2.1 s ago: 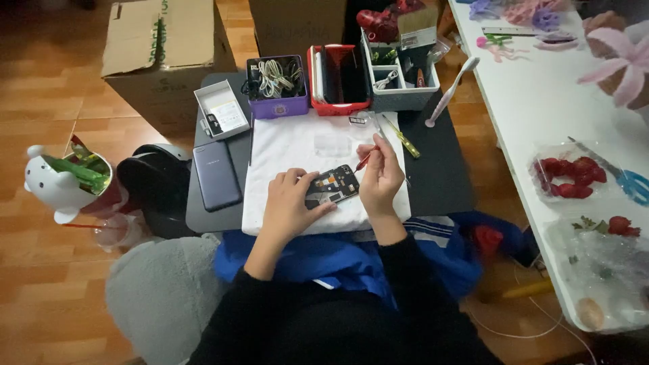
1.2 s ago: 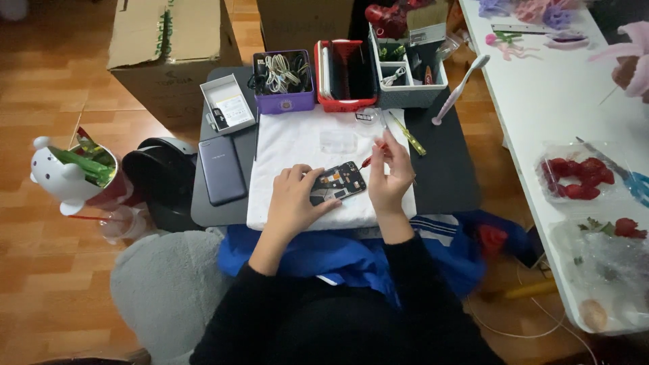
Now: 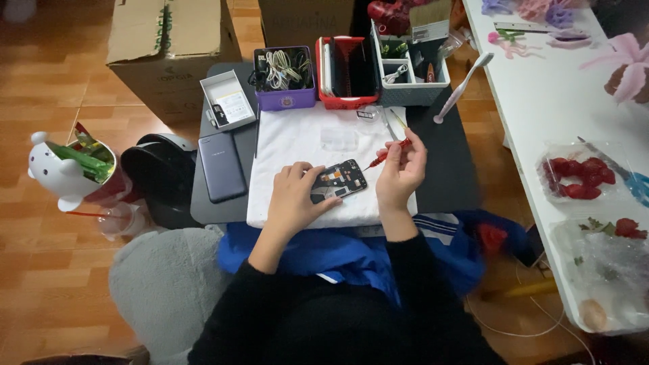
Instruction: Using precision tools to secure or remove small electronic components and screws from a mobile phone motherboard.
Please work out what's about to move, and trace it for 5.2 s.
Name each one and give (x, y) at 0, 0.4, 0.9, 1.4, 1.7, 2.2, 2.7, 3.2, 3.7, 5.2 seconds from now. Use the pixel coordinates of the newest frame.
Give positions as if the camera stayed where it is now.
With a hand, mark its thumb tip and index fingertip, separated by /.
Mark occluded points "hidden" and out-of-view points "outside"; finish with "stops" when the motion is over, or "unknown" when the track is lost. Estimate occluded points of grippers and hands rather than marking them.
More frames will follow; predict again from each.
red precision screwdriver: (386, 155) (373, 162) (363, 162) (362, 164) (363, 164) (362, 167) (365, 166) (343, 142) (341, 137) (379, 154)
left hand: (337, 202)/(321, 169) (337, 200)/(322, 169) (337, 201)/(321, 169) (336, 201)/(321, 168) (336, 201)/(322, 169) (336, 204)/(322, 171) (335, 204)/(322, 171) (336, 204)/(322, 171) (337, 205)/(323, 172) (329, 191)/(314, 162)
right hand: (398, 144)/(407, 131) (363, 165)/(368, 165) (362, 166)/(364, 168) (359, 168)/(366, 170) (360, 168)/(367, 171) (361, 171)/(366, 171) (362, 170)/(368, 170) (341, 142)/(344, 144) (335, 135)/(338, 140) (395, 138)/(384, 150)

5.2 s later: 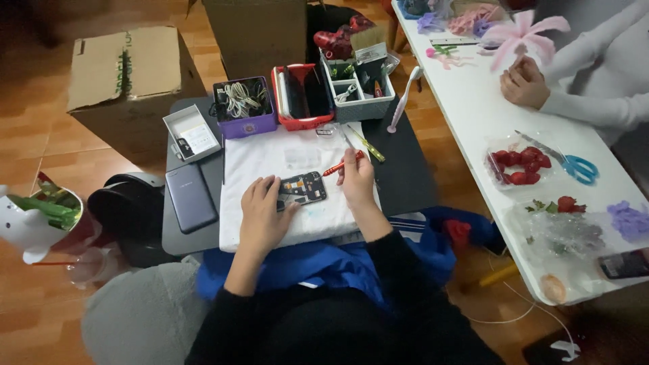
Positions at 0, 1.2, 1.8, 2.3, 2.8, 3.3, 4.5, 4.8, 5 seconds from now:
red precision screwdriver: (340, 165) (339, 165) (341, 165) (344, 167) (332, 171) (322, 173) (310, 170) stops
right hand: (351, 148)/(344, 161) (351, 149)/(344, 159) (354, 148)/(344, 160) (362, 151)/(347, 163) (342, 159)/(334, 169) (327, 162)/(324, 170) (295, 161)/(292, 146) (292, 165)/(291, 147) (307, 159)/(301, 143)

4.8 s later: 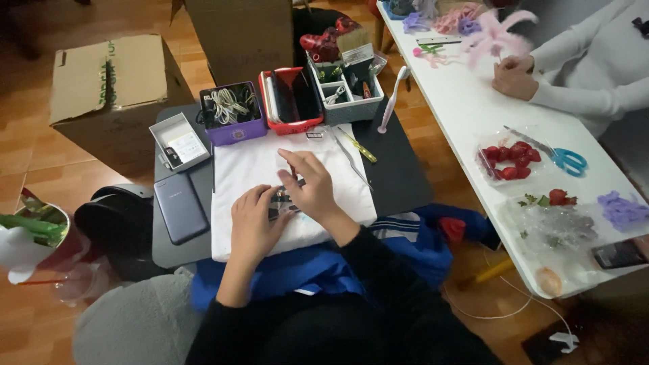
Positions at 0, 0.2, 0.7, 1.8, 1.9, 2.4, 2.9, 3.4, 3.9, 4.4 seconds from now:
red precision screwdriver: (296, 175) (297, 175) (299, 176) (299, 177) (304, 178) (304, 176) (303, 173) (302, 171) (309, 166) (317, 165)
right hand: (282, 169)/(280, 151) (297, 163)/(290, 147) (302, 165)/(295, 146) (286, 171)/(290, 151) (290, 170)/(291, 154) (292, 170)/(292, 151) (295, 171)/(295, 152) (304, 166)/(302, 145) (317, 160)/(319, 139) (321, 158)/(331, 137)

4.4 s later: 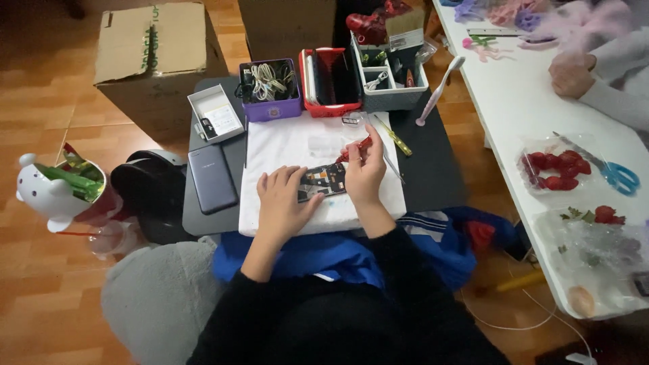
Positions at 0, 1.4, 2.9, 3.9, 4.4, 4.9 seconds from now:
red precision screwdriver: (352, 152) (327, 152) (359, 149) (359, 164) (357, 175) (352, 175)
right hand: (356, 145)/(370, 125) (329, 139)/(317, 123) (370, 137)/(376, 119) (368, 149)/(366, 135) (341, 169)/(342, 157) (347, 164)/(344, 155)

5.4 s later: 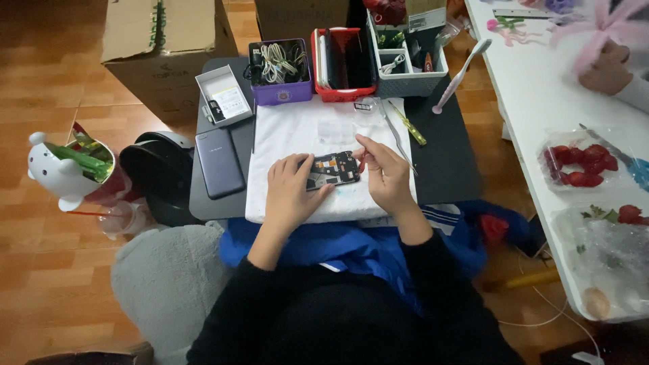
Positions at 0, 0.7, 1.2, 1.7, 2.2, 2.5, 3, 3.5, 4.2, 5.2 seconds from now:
red precision screwdriver: (363, 163) (364, 163) (366, 159) (365, 163) (370, 162) (381, 158) (393, 161) (384, 165) stops
left hand: (329, 187)/(311, 157) (330, 187)/(312, 158) (329, 188)/(311, 158) (329, 187)/(312, 157) (335, 191)/(328, 162) (355, 187)/(354, 174) (353, 180)/(353, 175) (357, 176)/(350, 172) (357, 178)/(349, 177) (345, 185)/(351, 177)
right hand: (367, 151)/(357, 139) (371, 149)/(364, 130) (358, 155)/(362, 132) (364, 153)/(365, 135) (374, 150)/(374, 132) (394, 148)/(397, 128) (406, 151)/(410, 133) (396, 154)/(398, 137) stops

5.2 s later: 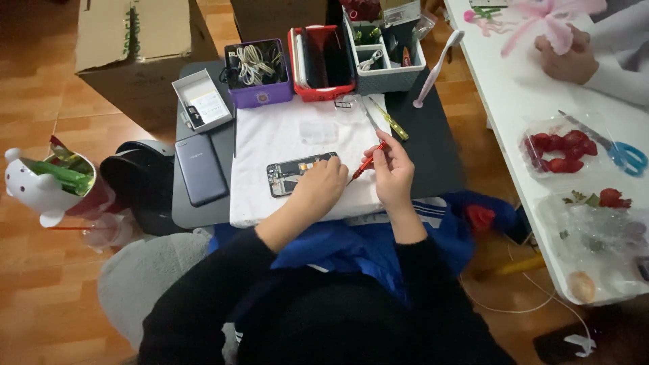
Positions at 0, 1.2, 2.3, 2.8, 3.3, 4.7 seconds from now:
red precision screwdriver: (367, 161) (369, 163) (370, 162) (370, 162) (370, 162) (337, 168)
left hand: (330, 183)/(336, 174) (328, 185)/(336, 181) (341, 180)/(338, 171) (335, 174)/(335, 165) (305, 133)/(304, 128) (305, 191)/(285, 160)
right hand: (379, 150)/(379, 133) (382, 150)/(382, 133) (382, 149)/(382, 133) (382, 149)/(383, 133) (381, 149)/(382, 132) (344, 161)/(342, 146)

